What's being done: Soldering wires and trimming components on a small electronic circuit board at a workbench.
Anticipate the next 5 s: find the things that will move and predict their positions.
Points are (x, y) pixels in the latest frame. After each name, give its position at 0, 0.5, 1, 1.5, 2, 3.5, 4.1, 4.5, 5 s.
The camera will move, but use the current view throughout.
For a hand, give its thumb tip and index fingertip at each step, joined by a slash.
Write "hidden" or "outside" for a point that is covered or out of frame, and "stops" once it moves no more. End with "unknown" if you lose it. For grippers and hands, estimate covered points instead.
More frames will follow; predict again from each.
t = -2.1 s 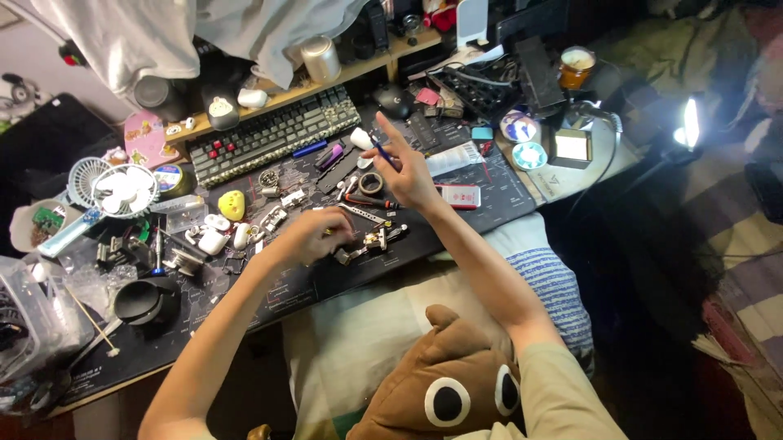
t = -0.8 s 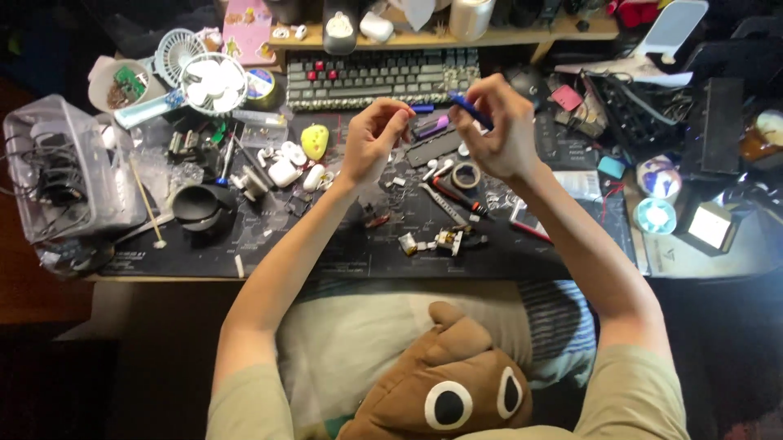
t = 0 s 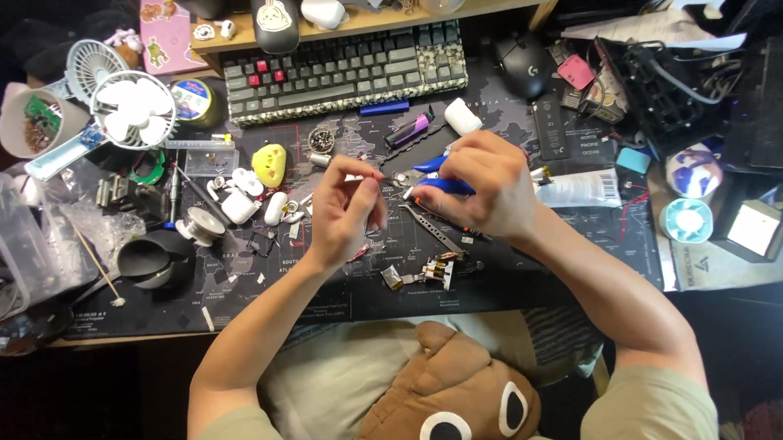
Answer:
small red circuit board with thin wires: (360, 253) hidden hidden hidden hidden hidden hidden (366, 248) (396, 270)
left hand: (372, 182)/(381, 177) (372, 196)/(373, 186) (371, 200)/(371, 189) (370, 201)/(370, 191) (370, 203)/(369, 194) (373, 198)/(373, 189) (370, 186)/(375, 183) (370, 173)/(383, 179) (401, 205)/(413, 205)
right hand: (417, 185)/(447, 180) (419, 190)/(448, 187) (417, 192)/(447, 189) (416, 194)/(448, 192) (414, 195)/(445, 193) (414, 197)/(446, 199) (415, 178)/(450, 186) (408, 188)/(440, 183) (666, 76)/(631, 109)

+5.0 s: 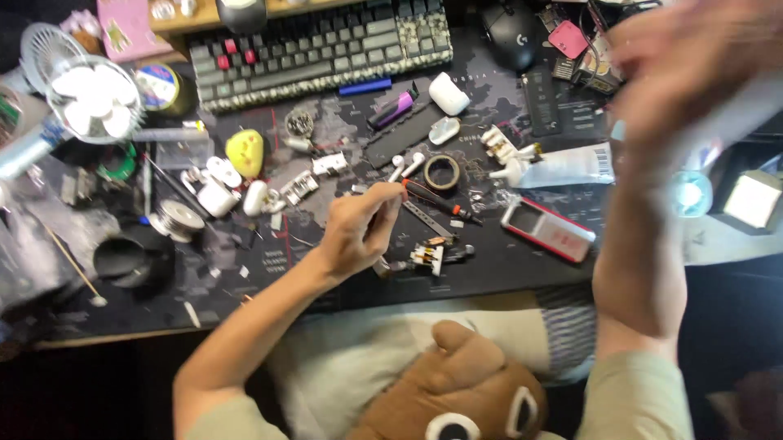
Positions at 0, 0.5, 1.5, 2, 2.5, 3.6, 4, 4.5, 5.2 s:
blue-handled flush cutters: (422, 160) (437, 152) (421, 161) (444, 140) (442, 159) (469, 156) stops
left hand: (385, 197)/(396, 197) (373, 179)/(384, 181) (364, 172)/(383, 175) (362, 198)/(381, 203) (370, 211)/(390, 216) (395, 223)/(394, 231) (396, 220)/(393, 233) (393, 215)/(394, 221) (391, 218)/(394, 218)
right hand: (656, 53)/(620, 90) (415, 175)/(456, 162) (409, 169)/(440, 171) (427, 156)/(465, 164) (422, 176)/(460, 175) (406, 216)/(399, 215) (403, 213)/(402, 214) (398, 209)/(400, 207) (402, 209)/(403, 206)

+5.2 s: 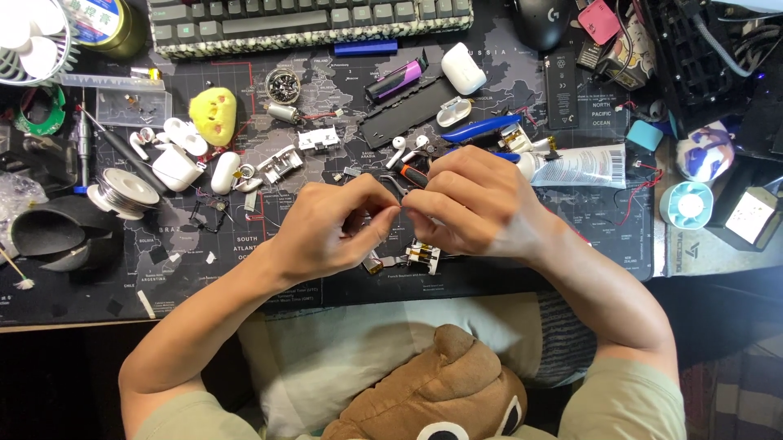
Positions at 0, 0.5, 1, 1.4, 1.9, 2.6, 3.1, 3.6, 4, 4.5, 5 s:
left hand: (391, 209)/(395, 209) (395, 211)/(401, 209) (392, 209)/(400, 208) (392, 210)/(402, 212) (398, 216)/(395, 215) (394, 213)/(401, 213) (394, 208)/(397, 207) (388, 191)/(392, 190) (386, 192)/(388, 182) (389, 190)/(393, 189) (398, 196)/(386, 175)
right hand: (410, 203)/(411, 199) (408, 198)/(412, 200) (415, 203)/(411, 196) (410, 206)/(410, 206) (424, 191)/(423, 204) (422, 207)/(414, 207) (421, 207)/(409, 215) (427, 197)/(423, 204) (414, 199)/(409, 188) (419, 193)/(411, 194) (417, 188)/(417, 190)

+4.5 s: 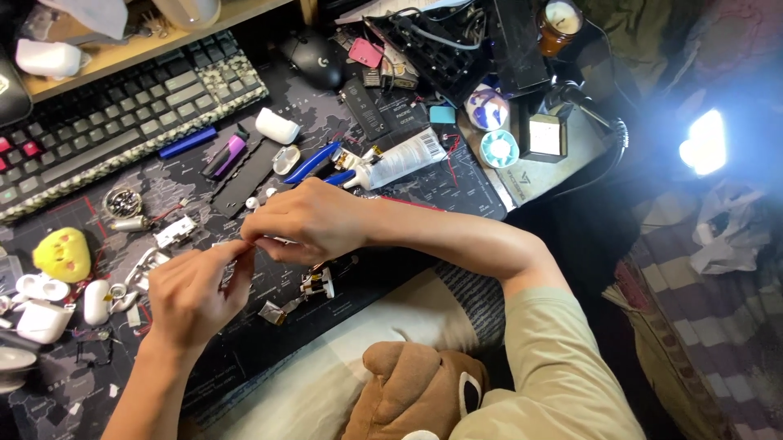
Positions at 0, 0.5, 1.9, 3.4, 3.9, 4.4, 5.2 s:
right hand: (260, 239)/(252, 243) (260, 236)/(262, 237) (242, 245)/(239, 241) (249, 257)/(245, 249) (250, 250)/(238, 244) (252, 246)/(240, 238) (258, 230)/(269, 232)

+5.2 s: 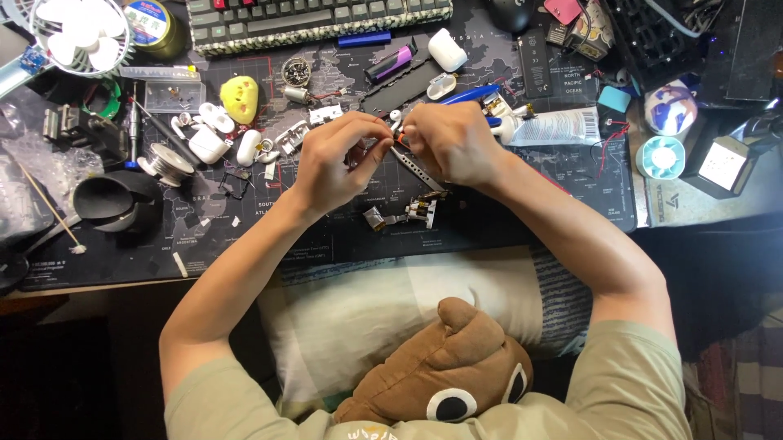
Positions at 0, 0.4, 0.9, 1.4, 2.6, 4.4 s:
left hand: (389, 137)/(391, 139) (390, 145)/(387, 138) (372, 126)/(365, 128) (308, 151)/(299, 144) (326, 164)/(328, 156) (345, 185)/(341, 180)
right hand: (407, 131)/(411, 139) (398, 142)/(396, 138) (553, 68)/(546, 76) (400, 178)/(379, 165) (351, 167)/(334, 133) (552, 235)/(536, 243)

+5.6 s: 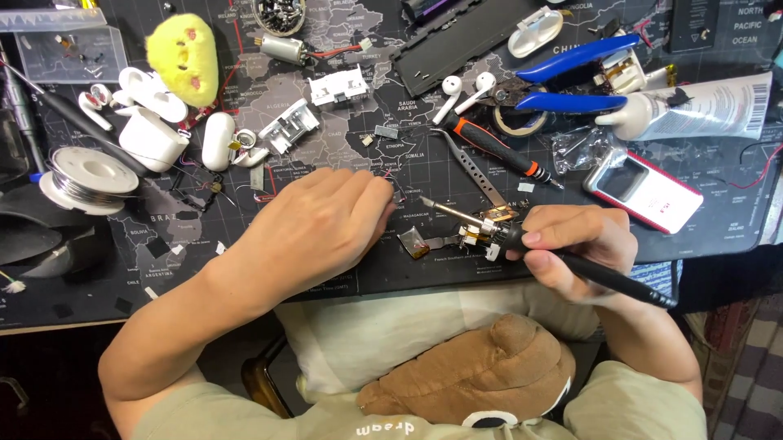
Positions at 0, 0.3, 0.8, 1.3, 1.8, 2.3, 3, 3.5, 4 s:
small red circuit board with thin wires: (390, 180) (395, 200) (381, 202) (364, 205) (367, 208) (367, 212) (389, 205) (388, 183) (389, 183)
black soldering iron: (551, 253) (532, 249) (518, 231) (465, 240) (470, 241) (484, 240) (550, 251) (536, 251) (523, 242)
left hand: (386, 196)/(363, 213) (386, 189)/(365, 207) (404, 232)/(381, 239) (415, 256)/(394, 256) (416, 263)/(399, 259) (415, 261)/(403, 261) (374, 206)/(359, 210) (385, 205)/(374, 209) (389, 200)/(383, 201)
right hand: (532, 257)/(536, 243) (515, 256)/(529, 236) (472, 259)/(464, 244) (451, 243)/(431, 253) (437, 260)/(432, 252) (446, 269)/(442, 249) (549, 275)/(575, 243) (530, 258)/(542, 246) (515, 249)/(529, 238)

